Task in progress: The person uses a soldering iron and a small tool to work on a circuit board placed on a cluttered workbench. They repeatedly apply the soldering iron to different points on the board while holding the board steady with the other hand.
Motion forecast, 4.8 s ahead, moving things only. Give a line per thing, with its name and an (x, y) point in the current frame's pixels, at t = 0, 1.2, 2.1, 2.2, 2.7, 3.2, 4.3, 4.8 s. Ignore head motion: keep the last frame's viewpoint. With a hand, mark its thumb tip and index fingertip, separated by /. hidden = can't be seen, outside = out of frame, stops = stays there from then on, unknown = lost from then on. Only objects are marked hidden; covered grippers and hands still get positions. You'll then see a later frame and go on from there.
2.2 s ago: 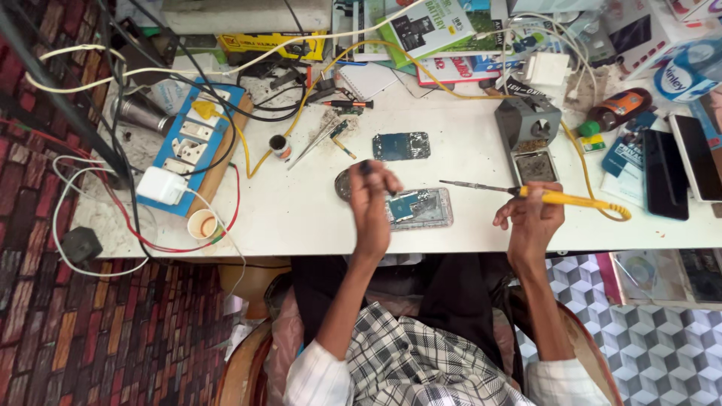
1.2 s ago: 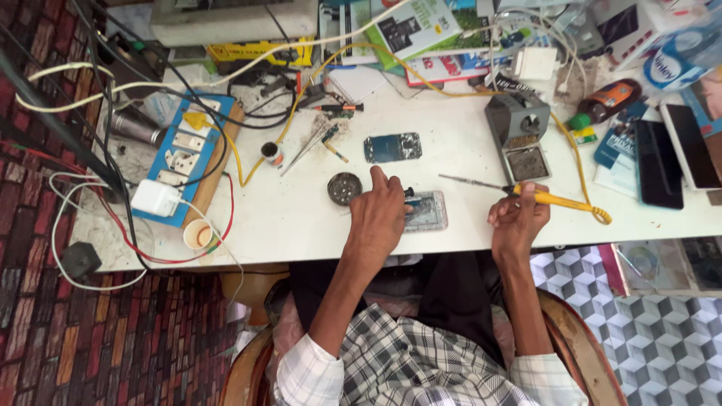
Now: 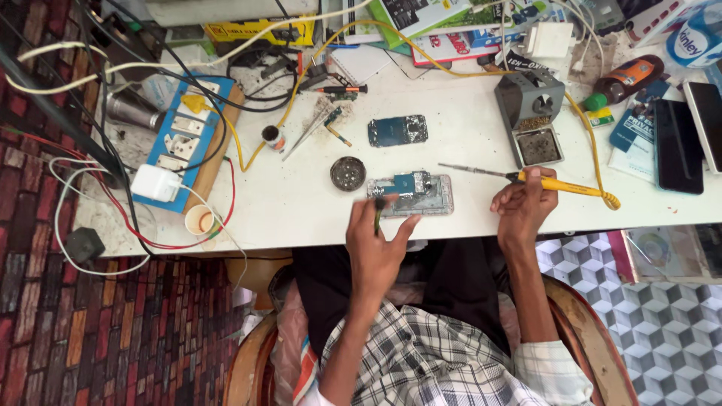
small black and green screwdriver: (378, 213) hidden hidden hidden (392, 215) (390, 174) (395, 176) (398, 177)
blue circuit board: (402, 185) (418, 187) (413, 195) (413, 195) (402, 199) (409, 188) stops
left hand: (418, 216)/(394, 195) (399, 198)/(394, 184) (381, 208)/(381, 196) (389, 208)/(387, 194) (402, 231)/(392, 201) (396, 181)/(415, 177) (401, 173)/(408, 169) (402, 173)/(411, 176)
right hand: (539, 168)/(525, 175) (553, 168)/(537, 174) (553, 168)/(540, 173) (551, 168)/(538, 173) (543, 167)/(530, 172) (542, 170)/(529, 174) (536, 170)/(522, 179) (532, 170)/(520, 179)

